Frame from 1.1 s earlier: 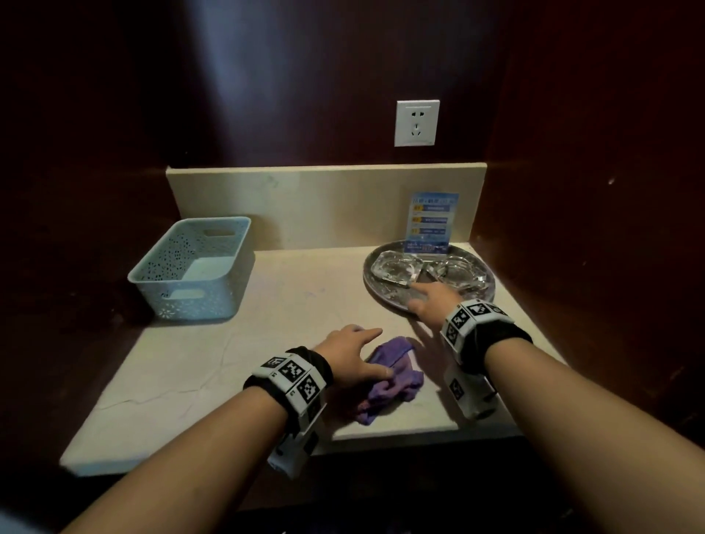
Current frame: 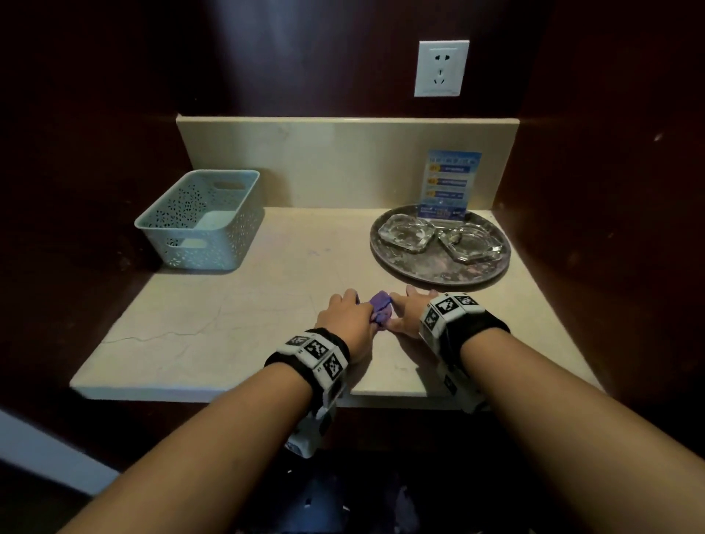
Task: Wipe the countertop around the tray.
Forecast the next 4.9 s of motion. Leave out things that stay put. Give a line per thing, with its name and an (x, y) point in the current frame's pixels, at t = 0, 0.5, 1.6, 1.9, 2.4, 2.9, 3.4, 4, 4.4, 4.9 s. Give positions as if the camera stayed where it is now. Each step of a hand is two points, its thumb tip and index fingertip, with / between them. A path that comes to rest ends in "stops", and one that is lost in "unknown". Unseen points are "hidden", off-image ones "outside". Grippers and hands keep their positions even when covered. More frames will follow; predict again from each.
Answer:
purple rag: (380, 308) (278, 238) (307, 209) (330, 222) (304, 232) (340, 260) (296, 249) (331, 282) (380, 337) (364, 380)
left hand: (376, 318)/(367, 314) (275, 238)/(281, 239) (305, 216)/(303, 219) (319, 231)/(328, 226) (294, 242)/(301, 242) (324, 273)/(337, 269) (284, 260)/(295, 251) (317, 299)/(333, 286) (368, 362)/(379, 340) (345, 360)/(363, 338)
right hand: (380, 323)/(391, 303) (339, 296)/(361, 281) (321, 283)/(334, 251) (321, 282)/(333, 251) (322, 281)/(336, 250) (337, 293)/(347, 268) (342, 303)/(354, 272) (379, 323)/(388, 289) (411, 339)/(420, 304) (415, 360)/(427, 319)

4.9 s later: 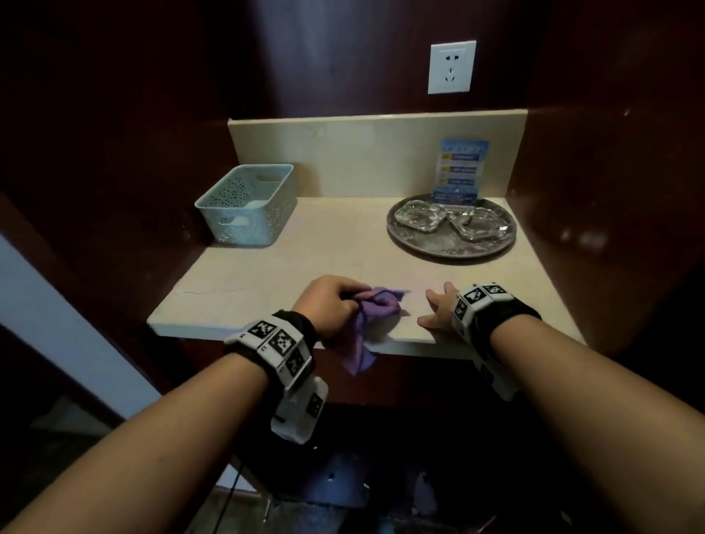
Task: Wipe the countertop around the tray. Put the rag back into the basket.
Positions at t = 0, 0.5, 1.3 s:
purple rag: (367, 319) (323, 252) (242, 147)
left hand: (352, 305)/(369, 290) (314, 245)/(323, 235) (227, 145)/(236, 134)
right hand: (417, 317)/(432, 287) (383, 292)/(394, 263) (284, 190)/(298, 173)

